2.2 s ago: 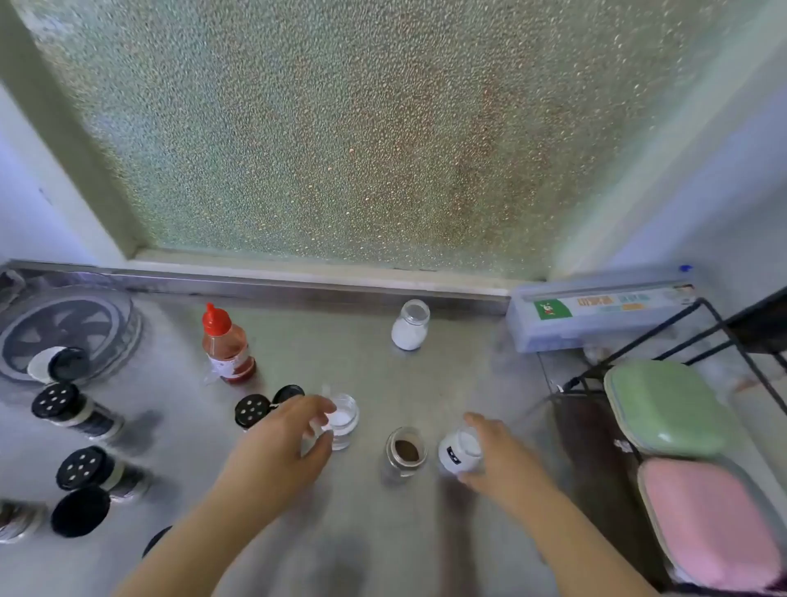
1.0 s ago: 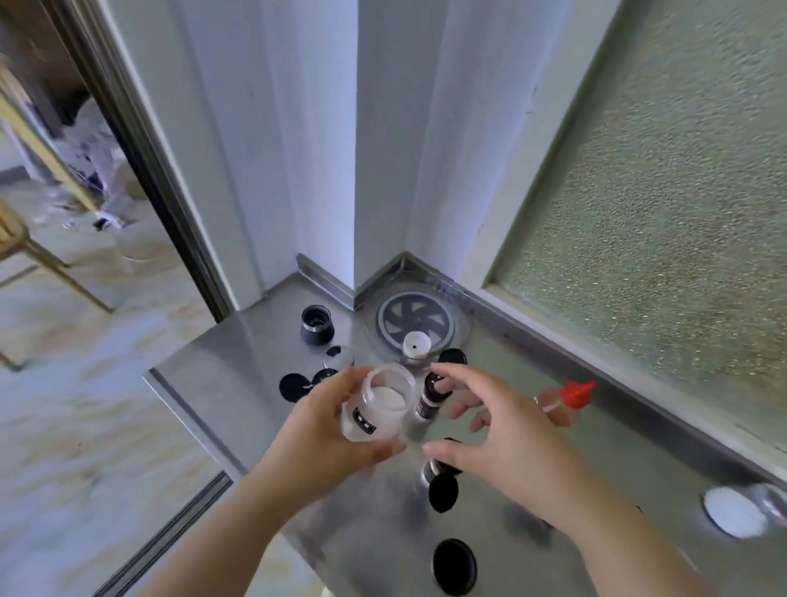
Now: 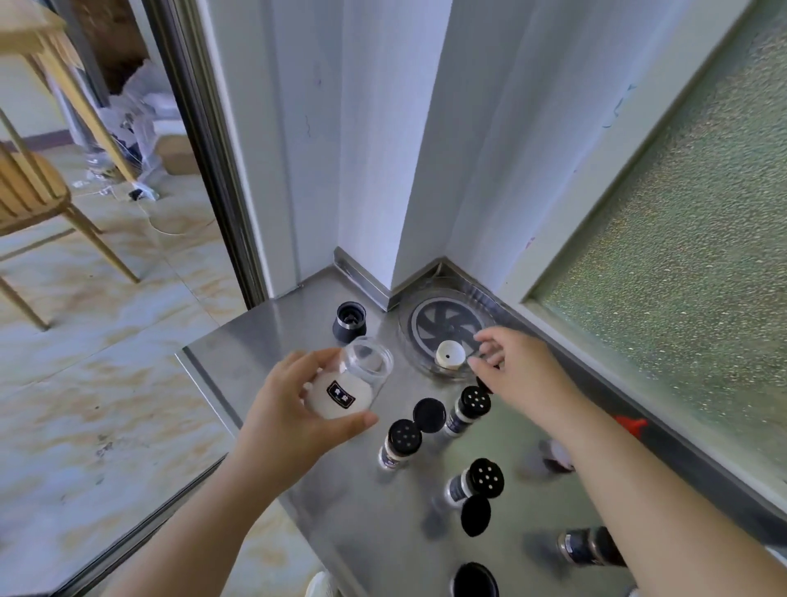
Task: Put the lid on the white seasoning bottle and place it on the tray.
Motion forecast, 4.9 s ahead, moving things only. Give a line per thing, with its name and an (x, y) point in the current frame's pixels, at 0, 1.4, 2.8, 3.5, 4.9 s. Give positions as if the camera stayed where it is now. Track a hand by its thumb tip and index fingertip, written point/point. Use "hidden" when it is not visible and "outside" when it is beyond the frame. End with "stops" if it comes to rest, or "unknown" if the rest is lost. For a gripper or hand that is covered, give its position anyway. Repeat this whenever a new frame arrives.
white seasoning bottle with black label: (346, 384) outside outside outside (414, 318)
beige plastic lid: (450, 356) outside hidden outside (423, 298)
left hand: (382, 422)/(360, 361) outside outside outside (362, 310)/(366, 296)
right hand: (470, 359)/(470, 336) outside unknown

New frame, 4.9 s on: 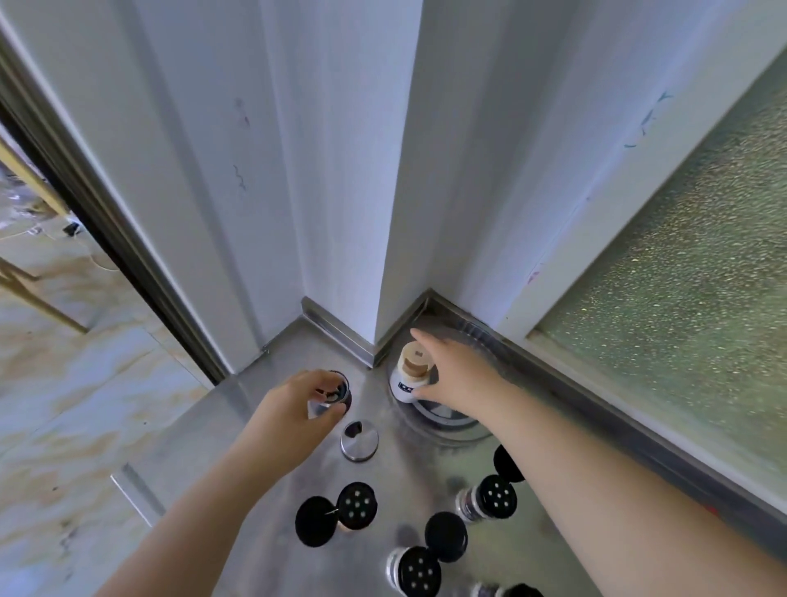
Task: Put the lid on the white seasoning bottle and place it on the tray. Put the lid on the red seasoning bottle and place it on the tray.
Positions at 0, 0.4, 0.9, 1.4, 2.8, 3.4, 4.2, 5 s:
red seasoning squeeze bottle: (629, 516) (629, 516) (629, 516) (629, 516) (646, 521) (649, 517) (642, 519) (624, 431)
small translucent nozzle cap: hidden hidden hidden hidden (723, 530) (716, 527) (707, 523) (695, 403)
left hand: (344, 405)/(347, 382) (466, 409)/(476, 381) (744, 568)/(736, 519) (665, 546)/(669, 502) (689, 544)/(709, 546) (704, 546)/(707, 526) (682, 543)/(705, 548) (708, 466)/(674, 404)
right hand: (410, 389)/(412, 328) (509, 429)/(505, 369) outside/(770, 504) (764, 595)/(762, 583) (712, 524)/(697, 514) (708, 513)/(714, 503) (702, 515)/(697, 509) (670, 437)/(670, 408)

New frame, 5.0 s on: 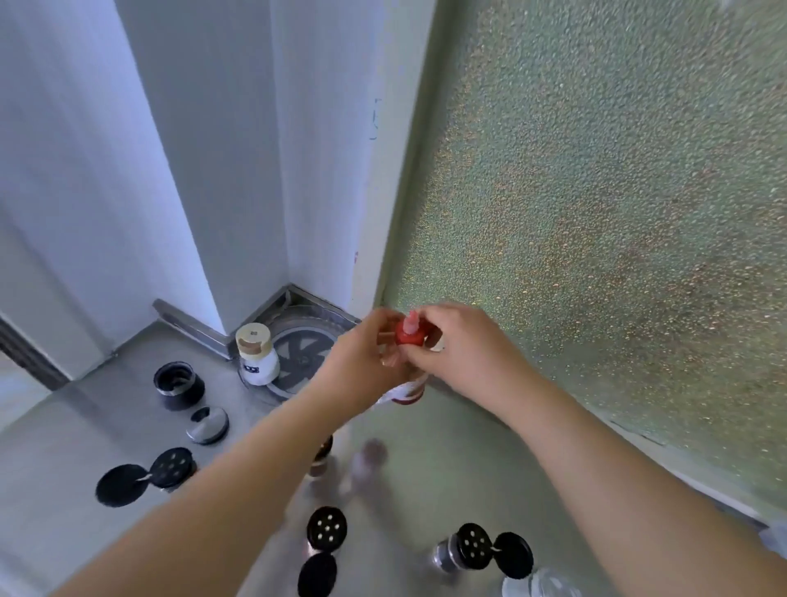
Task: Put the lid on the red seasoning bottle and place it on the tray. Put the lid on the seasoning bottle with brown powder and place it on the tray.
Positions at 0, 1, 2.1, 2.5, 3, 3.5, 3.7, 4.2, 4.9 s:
red seasoning squeeze bottle: (408, 366) (262, 360) stops
small translucent nozzle cap: (412, 320) (257, 327) stops
round steel shaker lid: (207, 425) (207, 425) (366, 386) (651, 555) outside outside outside outside outside
left hand: (426, 366)/(411, 327) (161, 402)/(169, 384) (327, 367)/(340, 356) (596, 511)/(622, 515) (602, 562)/(624, 565) (560, 577)/(588, 583) (575, 596)/outside outside outside
right hand: (397, 349)/(404, 329) (276, 373)/(296, 366) (353, 415)/(349, 361) (651, 588)/(641, 525) outside outside outside outside outside

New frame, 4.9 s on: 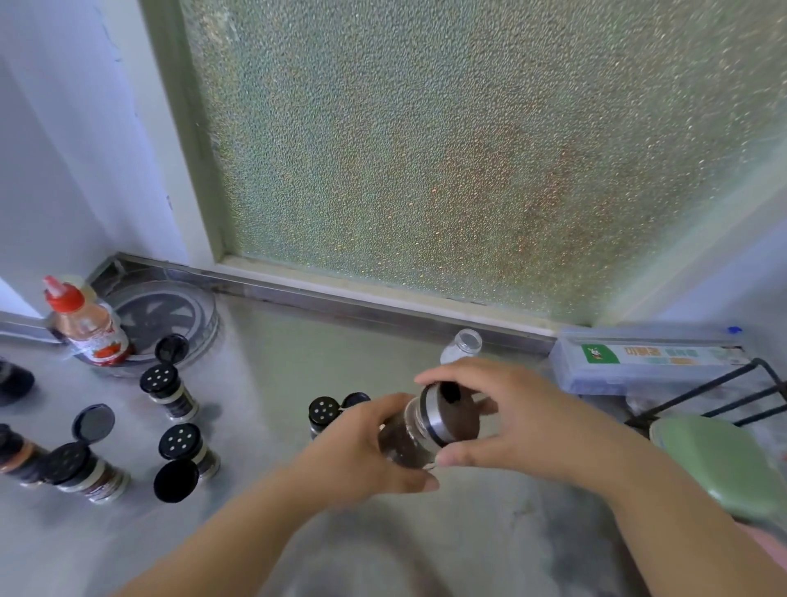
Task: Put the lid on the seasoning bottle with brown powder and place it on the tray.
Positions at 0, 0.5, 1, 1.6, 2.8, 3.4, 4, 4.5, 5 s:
glass jar of brown powder: (407, 437) (405, 402) (415, 385) (408, 378) (391, 355) (373, 347) (306, 323) (163, 326) (117, 297)
round steel shaker lid: (449, 414) (457, 378) (462, 369) (448, 361) (425, 327) (409, 317) (327, 273) (158, 283) (107, 267)
left hand: (439, 484)/(438, 421) (441, 464)/(432, 380) (432, 446)/(421, 354) (436, 448)/(419, 371) (421, 411)/(398, 355) (414, 405)/(382, 337) (350, 358)/(318, 284) (210, 342)/(155, 282) outside
right hand: (428, 464)/(404, 377) (430, 437)/(417, 349) (405, 374)/(461, 372) (403, 381)/(411, 340) (394, 362)/(374, 312) (389, 373)/(351, 280) (288, 305)/(295, 268) (100, 314)/(127, 280) (90, 298)/(92, 260)

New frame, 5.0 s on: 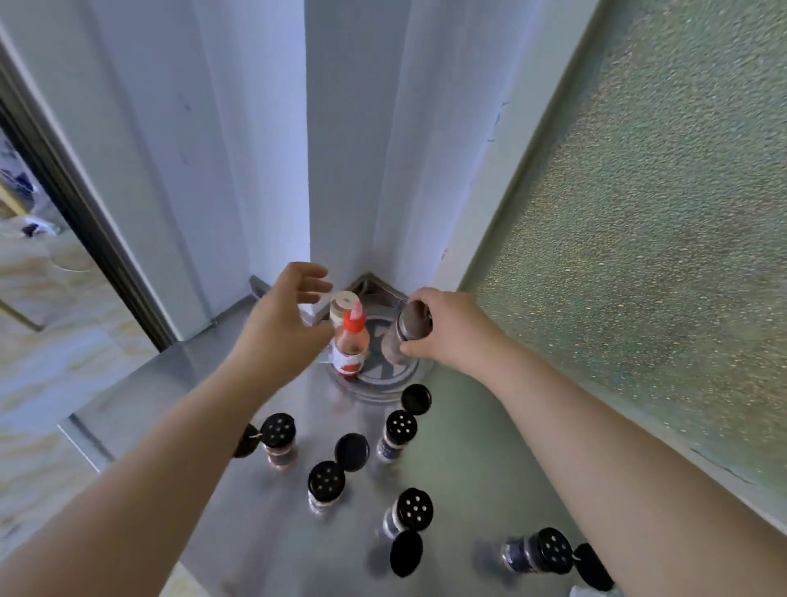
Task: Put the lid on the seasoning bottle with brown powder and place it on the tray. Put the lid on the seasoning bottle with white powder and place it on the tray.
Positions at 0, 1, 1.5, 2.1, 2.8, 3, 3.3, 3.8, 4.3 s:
glass jar of brown powder: (400, 341) (367, 371) stops
round steel shaker lid: (414, 320) (370, 351) stops
black grinder lid: (280, 358) (273, 336) (589, 444) outside (735, 521) (733, 522) (736, 523) outside outside
glass grinder bottle of white powder: (695, 543) (695, 543) (695, 543) (695, 543) (695, 543) (695, 543) (695, 543) (681, 520) (597, 485)
left hand: (335, 322)/(332, 277) (283, 353)/(275, 327) (602, 488)/(627, 422) (772, 570)/(766, 501) (688, 534)/(708, 508) (702, 546)/(717, 520) (696, 560)/(708, 540) outside outside/(730, 491)
right hand: (401, 348)/(407, 309) (401, 389)/(418, 318) (636, 449)/(573, 429) outside (719, 544)/(740, 500) (717, 550)/(745, 493) (721, 552)/(749, 489) outside outside

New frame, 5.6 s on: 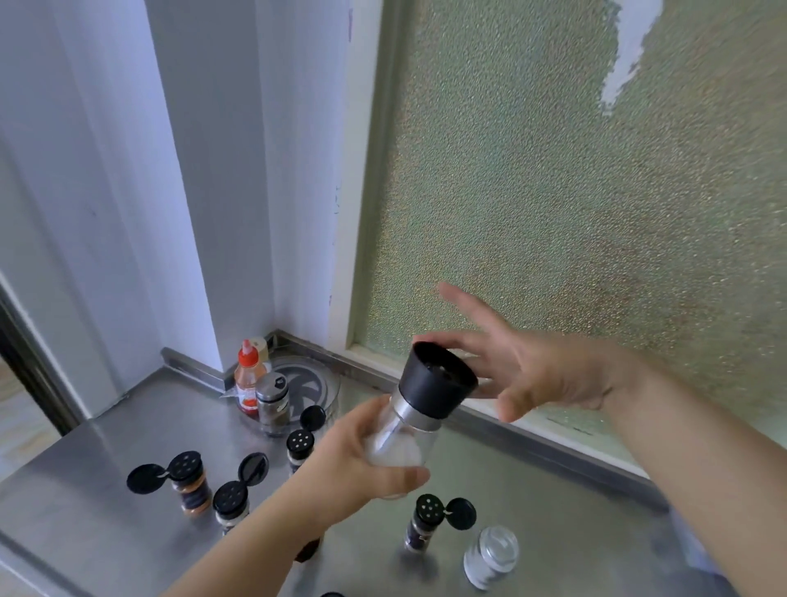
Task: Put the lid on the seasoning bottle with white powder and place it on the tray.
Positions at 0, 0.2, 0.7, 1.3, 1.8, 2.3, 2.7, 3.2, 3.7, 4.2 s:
black grinder lid: (435, 382) (446, 348) (460, 326) (442, 317) (426, 318) (436, 311) (434, 351) (425, 361) (412, 346) (392, 337)
glass grinder bottle of white powder: (398, 446) (421, 433) (431, 424) (409, 389) (403, 393) (400, 380) (399, 400) (386, 408) (395, 436) (371, 401)
left hand: (430, 479)/(421, 416) (456, 459)/(450, 402) (466, 453)/(464, 398) (462, 408)/(440, 337) (443, 413)/(426, 358) (438, 404)/(413, 348) (427, 420)/(401, 350) (415, 430)/(390, 365) (421, 460)/(437, 381) (405, 421)/(382, 350)
right hand: (495, 411)/(424, 291) (413, 423)/(394, 353) (415, 391)/(397, 334) (375, 343)/(403, 318) (388, 390)/(394, 323) (405, 356)/(420, 259) (397, 340)/(421, 345) (386, 349)/(414, 354) (386, 424)/(358, 351) (356, 410)/(356, 344)

